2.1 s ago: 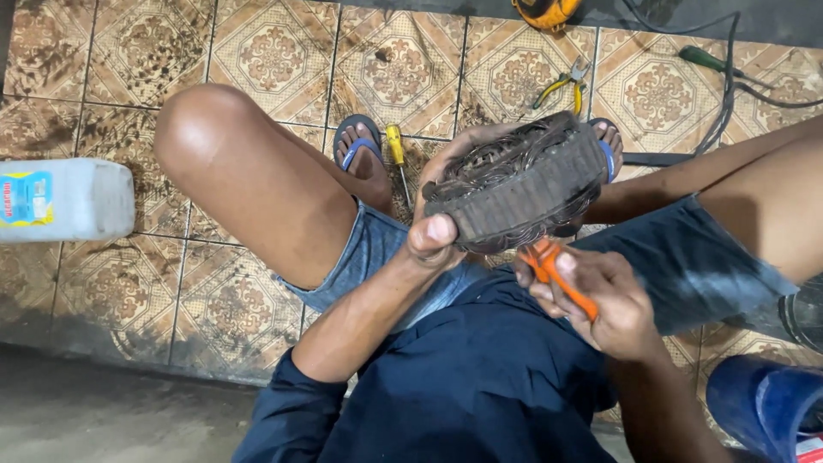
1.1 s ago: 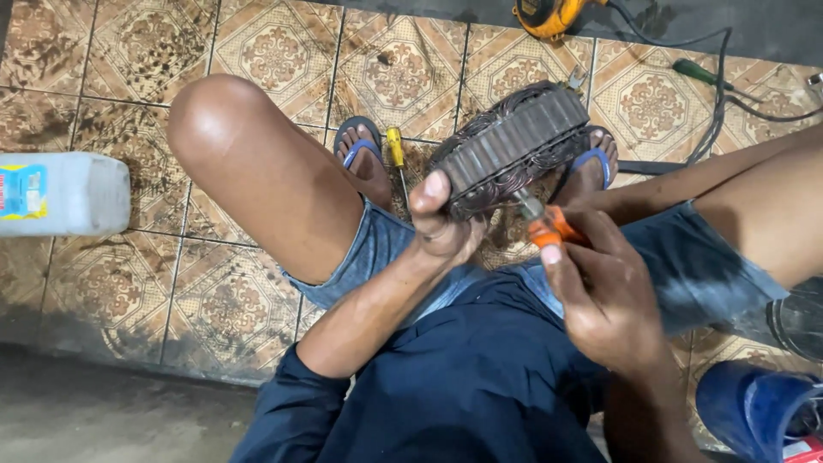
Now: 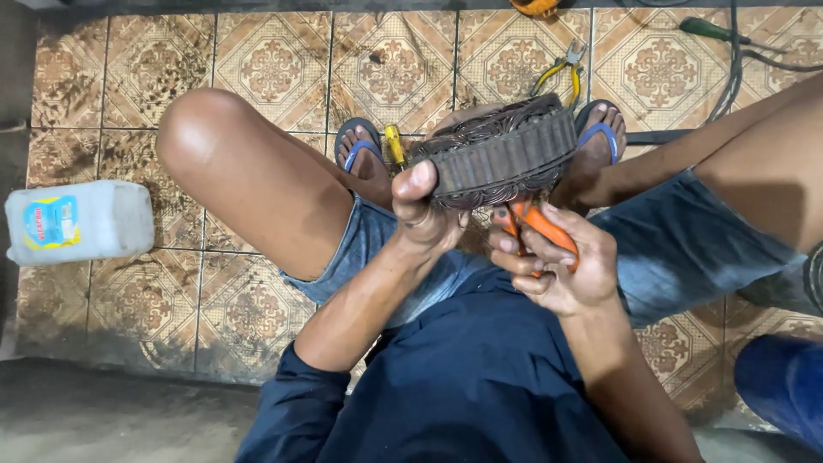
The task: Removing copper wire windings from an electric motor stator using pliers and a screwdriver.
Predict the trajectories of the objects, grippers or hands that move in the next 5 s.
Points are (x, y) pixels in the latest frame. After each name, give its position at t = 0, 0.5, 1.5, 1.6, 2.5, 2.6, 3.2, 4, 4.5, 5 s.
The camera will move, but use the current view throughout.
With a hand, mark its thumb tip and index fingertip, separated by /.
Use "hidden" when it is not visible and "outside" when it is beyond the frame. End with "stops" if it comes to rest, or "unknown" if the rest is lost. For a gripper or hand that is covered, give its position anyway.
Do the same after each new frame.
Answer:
ring-shaped motor stator with copper windings: (496, 153) (479, 134) (534, 190) (538, 191) (478, 150) (479, 148) (468, 147) (490, 149) (460, 126) (483, 156)
orange-handled needle-nose pliers: (525, 213) (519, 201) (612, 209) (619, 209) (555, 206) (549, 200) (533, 195) (539, 199) (519, 182) (535, 228)
left hand: (434, 172)/(490, 125) (410, 143)/(460, 120) (508, 252)/(510, 112) (519, 269)/(517, 106) (448, 199)/(457, 111) (451, 198)/(452, 110) (445, 186)/(462, 131) (461, 190)/(483, 98) (402, 142)/(441, 102) (447, 204)/(464, 118)
right hand: (550, 203)/(576, 257) (547, 188)/(550, 243) (585, 233)/(666, 271) (593, 242)/(676, 288) (564, 242)/(559, 216) (555, 239)/(552, 198) (535, 220)/(534, 217) (545, 176)/(546, 226) (550, 160)/(527, 191) (554, 219)/(560, 275)

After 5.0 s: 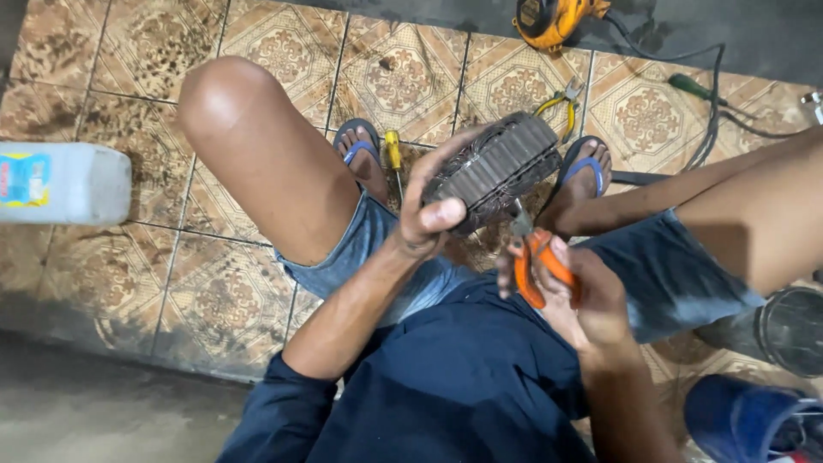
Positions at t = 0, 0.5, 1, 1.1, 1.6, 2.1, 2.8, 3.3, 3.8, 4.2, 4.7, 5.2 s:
ring-shaped motor stator with copper windings: (494, 171) (477, 168) (493, 147) (536, 141) (561, 149) (495, 135) (476, 130) (486, 140) (493, 141) (488, 139) (476, 138) (481, 141)
orange-handled needle-nose pliers: (534, 246) (578, 273) (568, 217) (625, 197) (671, 112) (585, 257) (504, 244) (510, 268) (517, 227) (504, 217) (494, 201) (504, 205)
left hand: (454, 212)/(480, 132) (443, 211)/(481, 126) (522, 207)/(421, 80) (560, 245)/(463, 86) (521, 108)/(562, 129) (439, 118)/(485, 114) (408, 100)/(472, 107) (424, 122)/(463, 117) (438, 126)/(472, 120) (441, 124)/(468, 131) (420, 120)/(457, 126) (424, 122)/(467, 117)
right hand: (553, 239)/(552, 294) (621, 277)/(576, 303) (508, 240)/(545, 242) (537, 224)/(586, 189) (604, 198)/(634, 155) (639, 254)/(575, 229) (517, 248)/(486, 278) (545, 278)/(504, 287) (555, 230)/(539, 258) (497, 231)/(491, 242) (502, 194)/(494, 245) (526, 211)/(518, 248)

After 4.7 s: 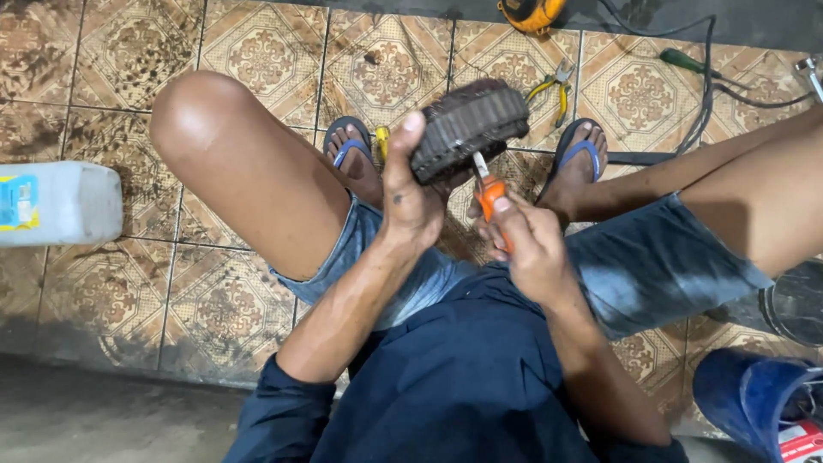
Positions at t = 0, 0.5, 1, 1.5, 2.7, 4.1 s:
ring-shaped motor stator with copper windings: (468, 130) (473, 133) (457, 117) (465, 121) (476, 145) (479, 146)
orange-handled needle-nose pliers: (491, 194) (501, 197) (513, 217) (530, 233) (494, 242) (504, 219)
left hand: (408, 116)/(447, 118) (413, 117)/(457, 109) (388, 87)/(438, 93) (392, 100)/(438, 99) (406, 134)/(448, 88) (422, 141)/(441, 92)
right hand: (499, 186)/(494, 239) (525, 202)/(518, 240) (516, 233)/(492, 259) (555, 243)/(533, 268) (488, 268)/(483, 248) (552, 227)/(490, 223)

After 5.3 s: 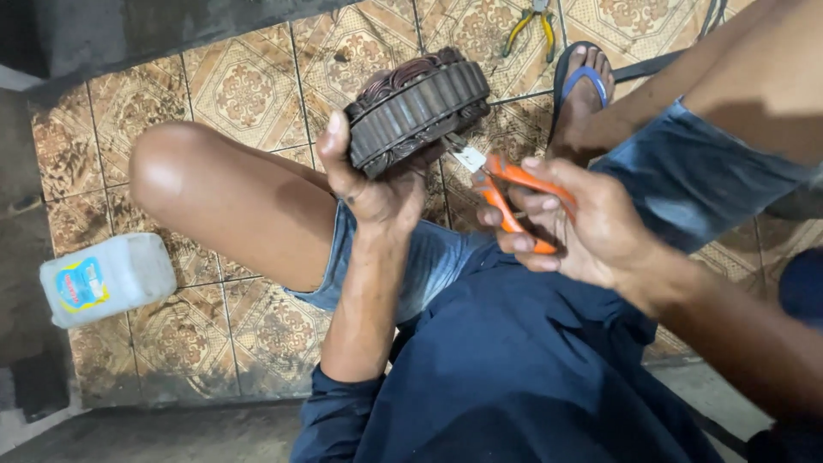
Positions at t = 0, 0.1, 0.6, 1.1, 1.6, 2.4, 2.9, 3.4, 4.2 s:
ring-shaped motor stator with copper windings: (417, 113) (417, 109) (416, 113) (424, 125) (409, 103) (403, 98) (409, 100) (423, 107) (425, 107)
orange-handled needle-nose pliers: (490, 176) (494, 180) (497, 226) (481, 243) (514, 210) (511, 216) (529, 216) (541, 226) (514, 210)
left hand: (331, 125)/(386, 80) (332, 116)/(394, 84) (325, 130)/(394, 89) (344, 137)/(387, 76) (338, 111)/(378, 98) (320, 106)/(385, 78) (325, 105)/(400, 74) (356, 111)/(394, 108) (347, 101)/(406, 88)
right hand: (529, 162)/(536, 209) (533, 170)/(492, 207) (506, 244)/(498, 255) (507, 247)/(481, 264) (539, 218)/(506, 198) (521, 230)/(514, 244) (566, 219)/(536, 217) (574, 237)/(548, 271) (547, 209)/(523, 238)

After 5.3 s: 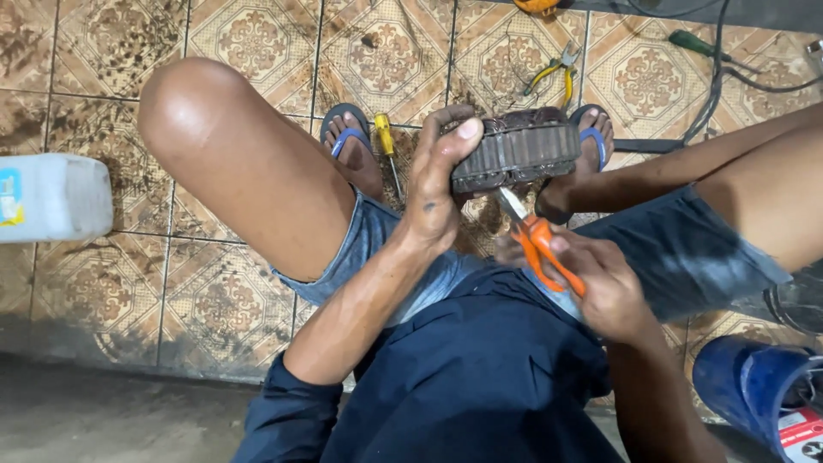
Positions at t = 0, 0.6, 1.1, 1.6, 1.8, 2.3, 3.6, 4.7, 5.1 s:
ring-shaped motor stator with copper windings: (512, 152) (482, 115) (485, 119) (492, 118) (490, 125) (481, 126) (503, 155) (503, 147) (505, 147)
orange-handled needle-nose pliers: (534, 234) (538, 271) (542, 222) (492, 277) (501, 296) (543, 262) (564, 258) (524, 234) (508, 235)
left hand: (464, 128)/(468, 109) (422, 100)/(463, 110) (431, 106)/(442, 117) (438, 107)/(443, 115) (431, 105)/(459, 113) (411, 107)/(454, 104) (440, 125)/(477, 109) (449, 127)/(458, 119) (452, 120)/(465, 126)
right hand: (555, 252)/(532, 270) (554, 284)/(517, 288) (585, 230)/(527, 220) (500, 301)/(484, 294) (509, 320)/(490, 305) (560, 275)/(523, 264) (594, 263)/(552, 272) (547, 241)/(521, 270) (505, 253)/(494, 251)

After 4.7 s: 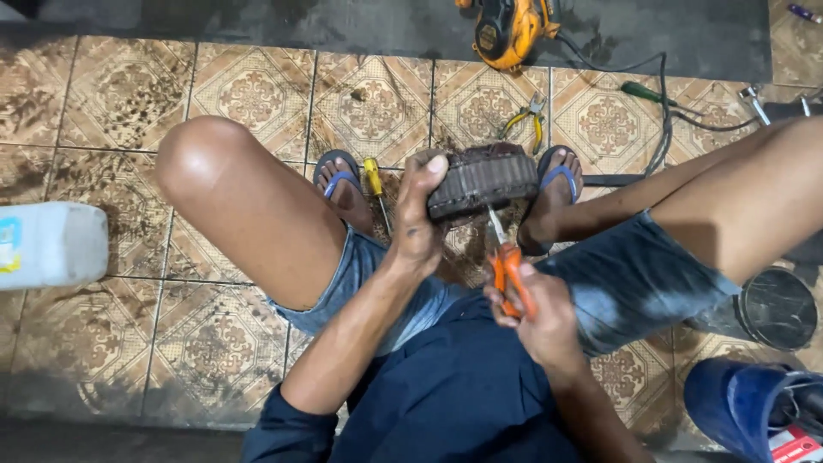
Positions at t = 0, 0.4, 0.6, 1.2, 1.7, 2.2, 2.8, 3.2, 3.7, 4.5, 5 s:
ring-shaped motor stator with copper windings: (481, 181) (483, 181) (460, 166) (464, 179) (489, 193) (485, 190) (411, 147) (409, 144) (389, 142) (389, 154) (427, 167)
orange-handled needle-nose pliers: (505, 257) (490, 258) (519, 277) (503, 252) (502, 252) (488, 239) (608, 311) (627, 315) (580, 288) (520, 259) (515, 231)
left hand: (433, 165)/(441, 158) (435, 160)/(448, 165) (399, 138)/(437, 140) (406, 156)/(441, 152) (446, 169)/(450, 152) (446, 167)/(451, 154) (339, 144)/(396, 119) (340, 143)/(397, 115) (322, 152)/(374, 118) (315, 163)/(361, 141) (355, 164)/(396, 143)
right hand: (525, 263)/(505, 291) (488, 274)/(479, 274) (537, 284)/(515, 309) (543, 257)/(516, 270) (513, 266)/(502, 292) (505, 241)/(486, 266) (650, 328)/(651, 366) (669, 335)/(640, 324) (620, 313)/(584, 276) (555, 281)/(552, 310) (557, 227)/(539, 248)

